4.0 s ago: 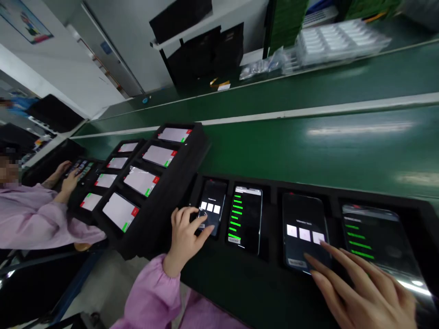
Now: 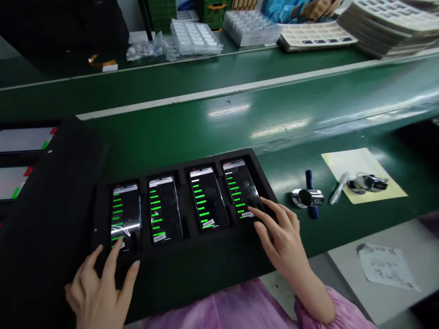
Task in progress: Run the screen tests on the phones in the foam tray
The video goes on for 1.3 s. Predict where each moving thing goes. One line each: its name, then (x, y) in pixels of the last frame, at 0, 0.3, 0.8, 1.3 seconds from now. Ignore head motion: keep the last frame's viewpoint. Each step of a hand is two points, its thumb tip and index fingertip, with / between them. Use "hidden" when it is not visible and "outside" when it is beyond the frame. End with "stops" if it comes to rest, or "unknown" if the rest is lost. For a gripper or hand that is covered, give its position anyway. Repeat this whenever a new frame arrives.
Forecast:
left hand: (132, 263)/(118, 242) (136, 261)/(118, 240) (149, 259)/(138, 238) (149, 255)/(133, 232)
right hand: (257, 221)/(249, 207) (259, 222)/(249, 212) (220, 233)/(213, 223) (224, 238)/(210, 230)

